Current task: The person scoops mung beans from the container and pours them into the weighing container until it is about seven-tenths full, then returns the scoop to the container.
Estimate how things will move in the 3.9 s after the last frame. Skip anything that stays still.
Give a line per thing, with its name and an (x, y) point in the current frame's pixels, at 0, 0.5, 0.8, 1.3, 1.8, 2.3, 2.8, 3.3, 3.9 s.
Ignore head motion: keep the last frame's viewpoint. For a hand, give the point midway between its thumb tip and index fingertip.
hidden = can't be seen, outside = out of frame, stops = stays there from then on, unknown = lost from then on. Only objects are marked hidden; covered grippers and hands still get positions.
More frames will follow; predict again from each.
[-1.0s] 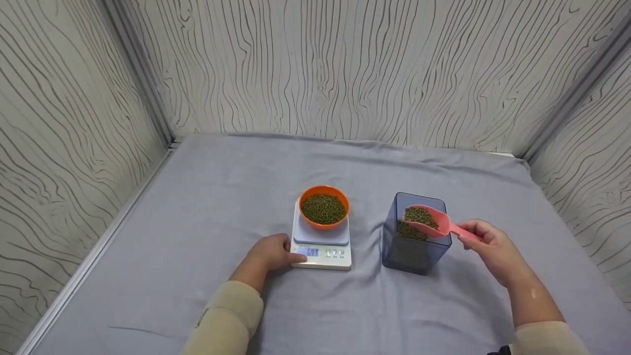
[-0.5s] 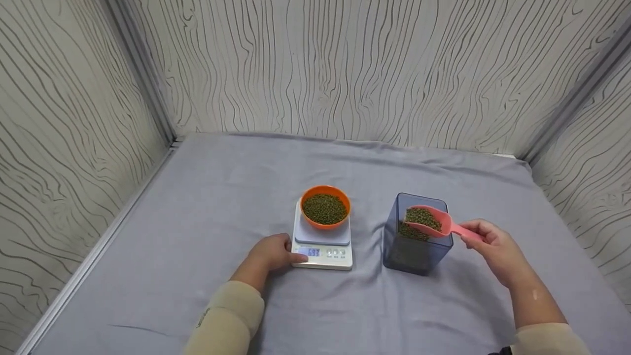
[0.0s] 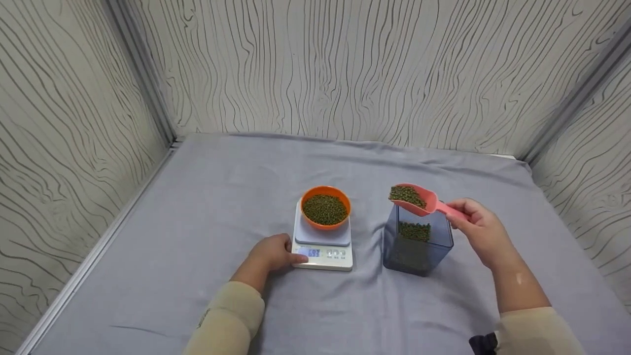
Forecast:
pink plastic scoop: (425, 202) (373, 195) (357, 198) (357, 196) (361, 196) (366, 192) (403, 191) (439, 213) hidden
right hand: (451, 219) (399, 209) (381, 209) (380, 207) (386, 206) (394, 204) (431, 206) (469, 224) unknown

